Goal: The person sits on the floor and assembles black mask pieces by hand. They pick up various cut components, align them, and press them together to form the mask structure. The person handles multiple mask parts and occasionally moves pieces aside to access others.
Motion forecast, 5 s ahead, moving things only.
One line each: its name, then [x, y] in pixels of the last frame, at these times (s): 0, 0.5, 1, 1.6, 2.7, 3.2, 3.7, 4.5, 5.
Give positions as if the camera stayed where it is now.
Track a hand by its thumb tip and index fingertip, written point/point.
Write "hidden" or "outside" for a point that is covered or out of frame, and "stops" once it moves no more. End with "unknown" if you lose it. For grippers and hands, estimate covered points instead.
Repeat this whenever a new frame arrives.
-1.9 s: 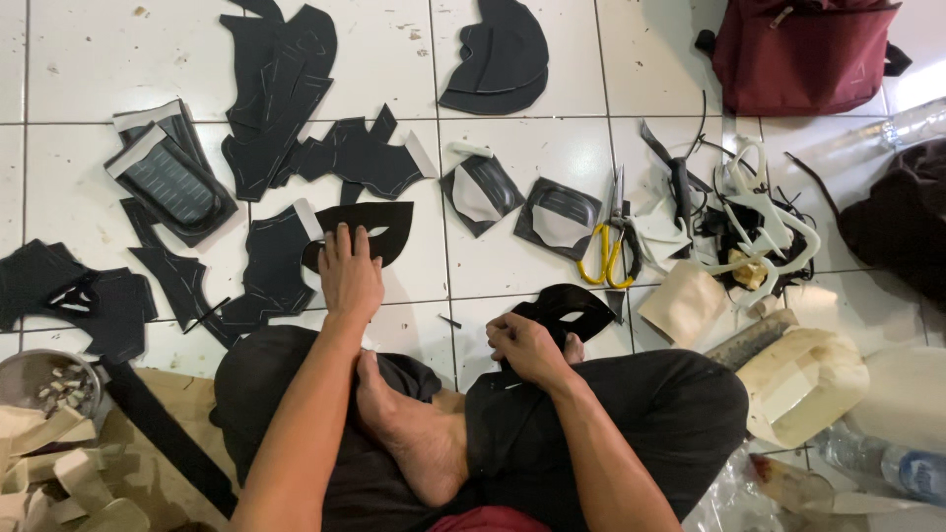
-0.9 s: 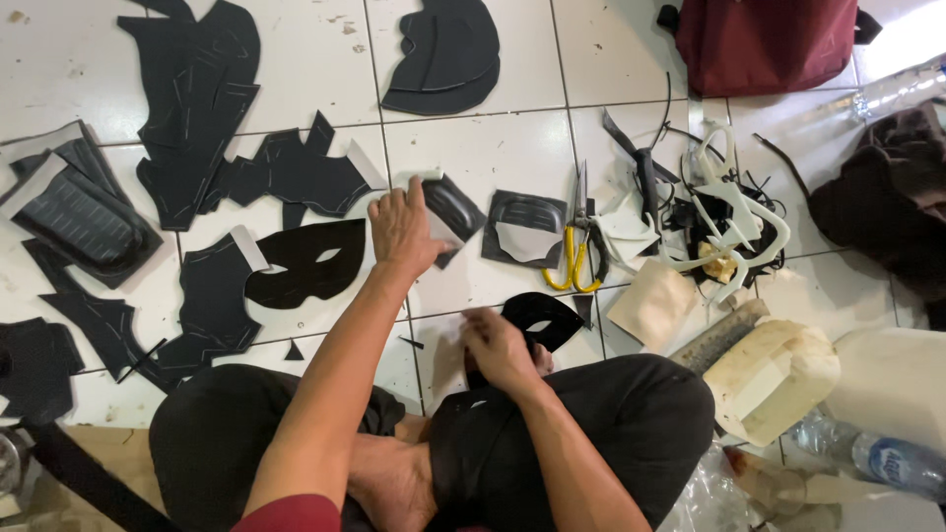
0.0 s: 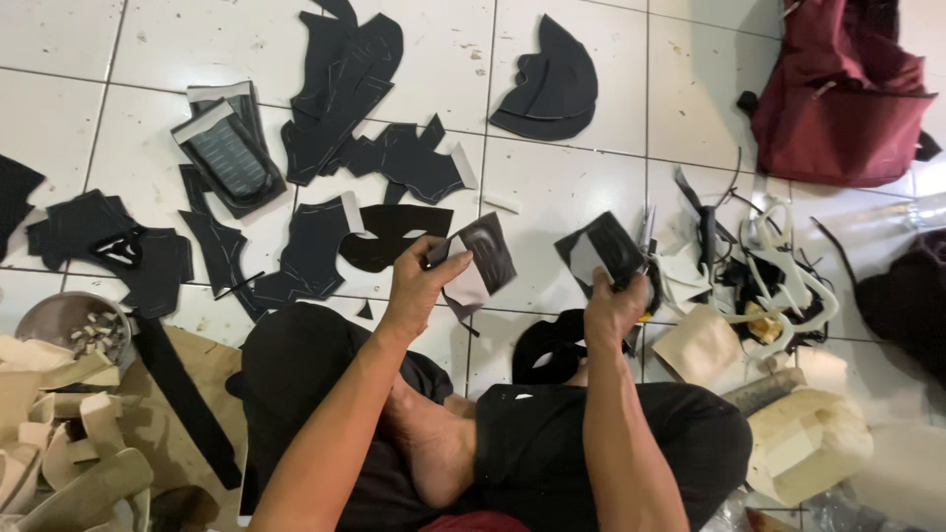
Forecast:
black eye mask: [390, 236] [390, 236] [390, 236] [390, 236] [390, 236] [390, 236] [407, 250] [566, 324] [551, 314]
square black molded piece with grey patch: [475, 262] [502, 359] [326, 219] [220, 152] stops
square black ridged piece with grey patch: [599, 254] [509, 375] [328, 207] [222, 141] stops
black cut panel with grey tab: [315, 245] [315, 245] [315, 245] [315, 245] [332, 246] [334, 234] [338, 230] [371, 254] [356, 240]
left hand: [478, 259]/[460, 250] [508, 304]/[539, 339] [336, 207]/[315, 198] [228, 182]/[180, 171] [321, 238]/[302, 226] [313, 218]/[309, 219] [310, 210]/[314, 214] [371, 232]/[367, 225] [335, 225]/[332, 205]
right hand: [599, 270]/[619, 273] [536, 358]/[545, 349] [535, 318]/[530, 322] [528, 314]/[524, 318] [521, 325]/[520, 322] [451, 276]/[461, 250] [422, 258]/[436, 218] [585, 322]/[588, 321] [554, 309]/[563, 300]

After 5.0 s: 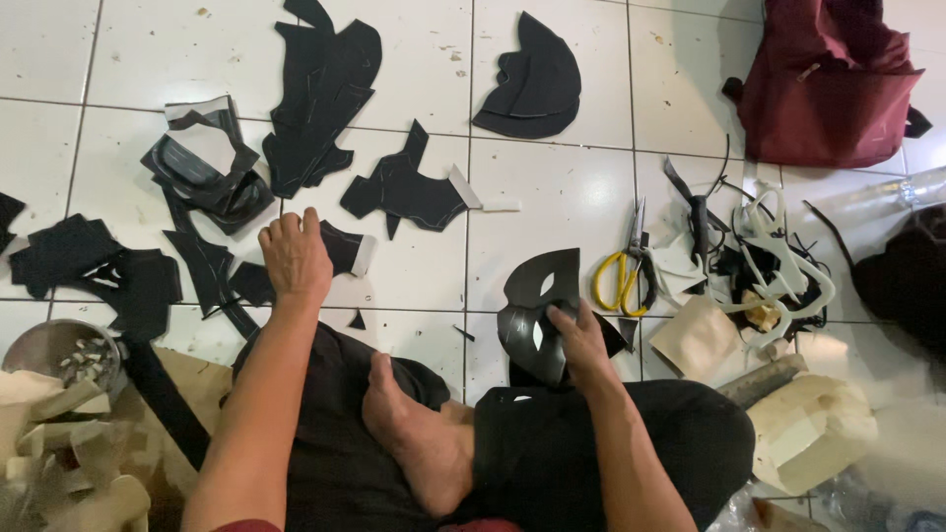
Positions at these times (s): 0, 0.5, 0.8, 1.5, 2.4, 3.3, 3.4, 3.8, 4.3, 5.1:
black eye mask: [538, 313] [562, 279] [572, 256] stops
black cut panel with grey tab: [336, 250] [311, 264] stops
black cut panel with grey tab: [414, 194] [417, 192] [448, 193] [454, 315] [433, 272] [416, 249] [414, 248] [417, 251] [440, 256] [463, 271]
left hand: [315, 235]/[310, 215] [374, 207]/[350, 174] [437, 199]/[430, 194] [419, 290]/[416, 282] [386, 266]/[368, 249] [364, 250]/[355, 238] [362, 250]/[353, 238] [363, 251]/[355, 239] [398, 282]/[387, 268] [424, 301]/[413, 296]
right hand: [540, 308]/[549, 299] [566, 284]/[578, 275] [585, 283]/[596, 277] [512, 324]/[505, 308] [527, 318]/[529, 310] [534, 313]/[536, 307] [533, 313]/[535, 307] [531, 314]/[534, 308] [531, 315]/[534, 309] [519, 315]/[520, 307]

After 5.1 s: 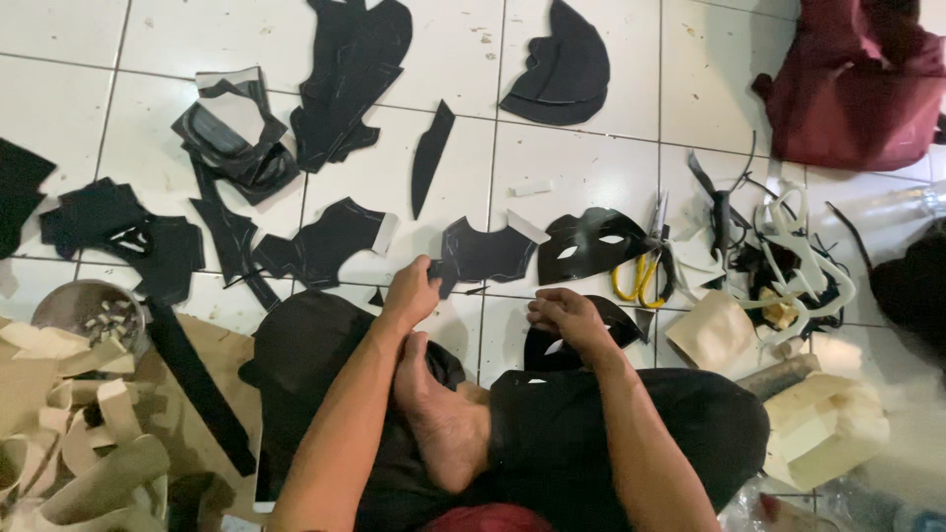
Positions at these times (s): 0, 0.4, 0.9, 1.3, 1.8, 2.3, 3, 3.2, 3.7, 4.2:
black cut panel with grey tab: [485, 253] [499, 279] [515, 299] [522, 309] [524, 309] [518, 310] [519, 310] [519, 308] [517, 312] [528, 309]
black panel with triangular cutout: [129, 238] [129, 238] [129, 238] [129, 238] [129, 238] [129, 238] [121, 229] [127, 225] [293, 190] [489, 216]
left hand: [443, 282]/[432, 276] [474, 304]/[468, 296] [475, 307]/[467, 309] [448, 268]/[441, 260] [338, 222]/[327, 213] [257, 214]/[237, 199] [173, 260]/[102, 243] [165, 248]/[117, 252] [322, 226]/[300, 183] [429, 271]/[410, 244]

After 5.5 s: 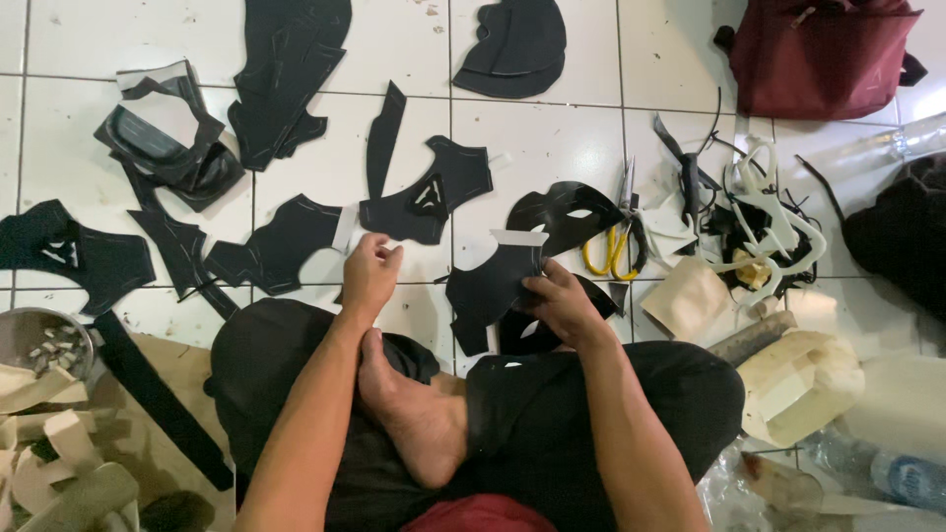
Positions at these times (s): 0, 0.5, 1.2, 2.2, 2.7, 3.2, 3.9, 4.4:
black cut panel with grey tab: [492, 285] [478, 273] [327, 235] [362, 239] [366, 239] [368, 241] [381, 241] [388, 248]
black panel with triangular cutout: [430, 195] [430, 195] [422, 195] [511, 241] [502, 229] [487, 237] [493, 241] [504, 235]
left hand: [403, 248]/[388, 239] [452, 279]/[444, 271] [295, 250]/[293, 236] [332, 247]/[327, 230] [335, 246]/[331, 227] [334, 248]/[333, 230] [348, 245]/[348, 230] [354, 255]/[344, 236]
right hand: [516, 277]/[518, 260] [521, 280]/[517, 262] [473, 191]/[500, 184] [553, 246]/[567, 234] [541, 256]/[549, 240] [532, 267]/[534, 243] [541, 250]/[549, 236] [542, 241]/[555, 229]

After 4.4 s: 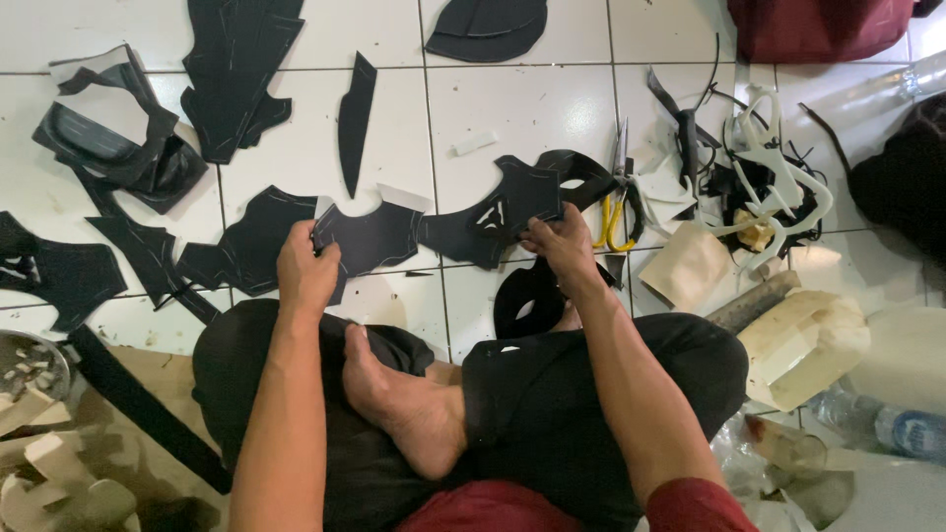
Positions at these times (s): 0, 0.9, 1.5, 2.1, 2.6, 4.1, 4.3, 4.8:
black cut panel with grey tab: [370, 238] [369, 238] [370, 235] [359, 213] [344, 224] stops
black panel with triangular cutout: [492, 216] [495, 218] [500, 217] [511, 209] [495, 219] [496, 220] [494, 216] [474, 260]
left hand: [335, 248]/[323, 228] [332, 243]/[321, 225] [327, 242]/[321, 221] [312, 225]/[310, 198] [383, 283]/[382, 273] [411, 323]/[401, 341] [398, 311]/[393, 328] [397, 268]/[387, 265]
right hand: [532, 219]/[546, 204] [534, 228]/[546, 216] [533, 234]/[547, 221] [540, 225]/[553, 220] [532, 249]/[544, 241] [509, 247]/[537, 216] [514, 237]/[551, 200] [475, 248]/[495, 230]

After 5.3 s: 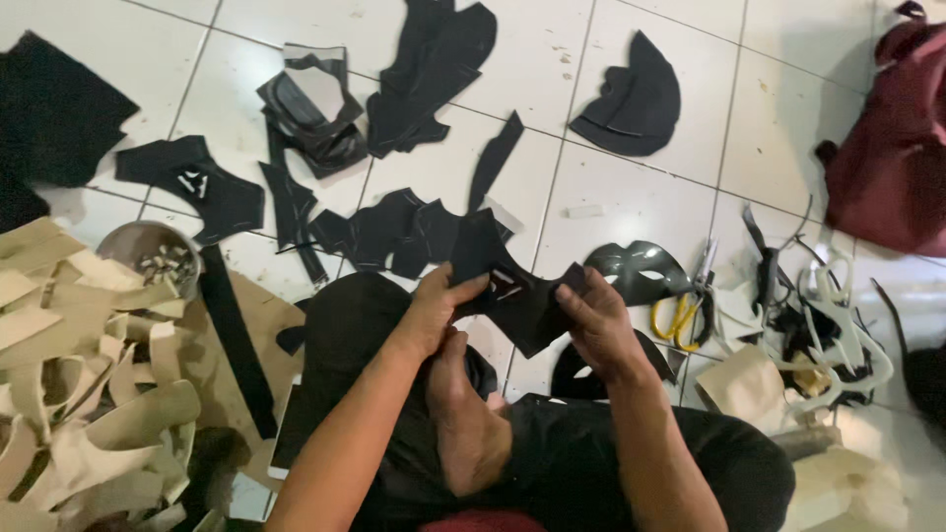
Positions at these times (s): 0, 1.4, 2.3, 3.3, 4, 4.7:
black eye mask: [636, 273] [596, 280] [596, 273] [543, 317] [536, 332] [547, 324]
square black ridged piece with grey patch: [312, 95] [320, 97] [473, 163] [584, 267] stops
black panel with triangular cutout: [506, 285] [416, 216] stops
left hand: [499, 274]/[487, 266] [318, 119]/[274, 122] [455, 168]/[435, 158] [528, 317]/[521, 293] [523, 309]/[526, 283] [529, 307]/[529, 282]
right hand: [554, 285]/[562, 274] [581, 290]/[611, 291] [612, 282]/[620, 283] [588, 333]/[597, 323] [579, 328]/[588, 317] [592, 320]/[597, 301]

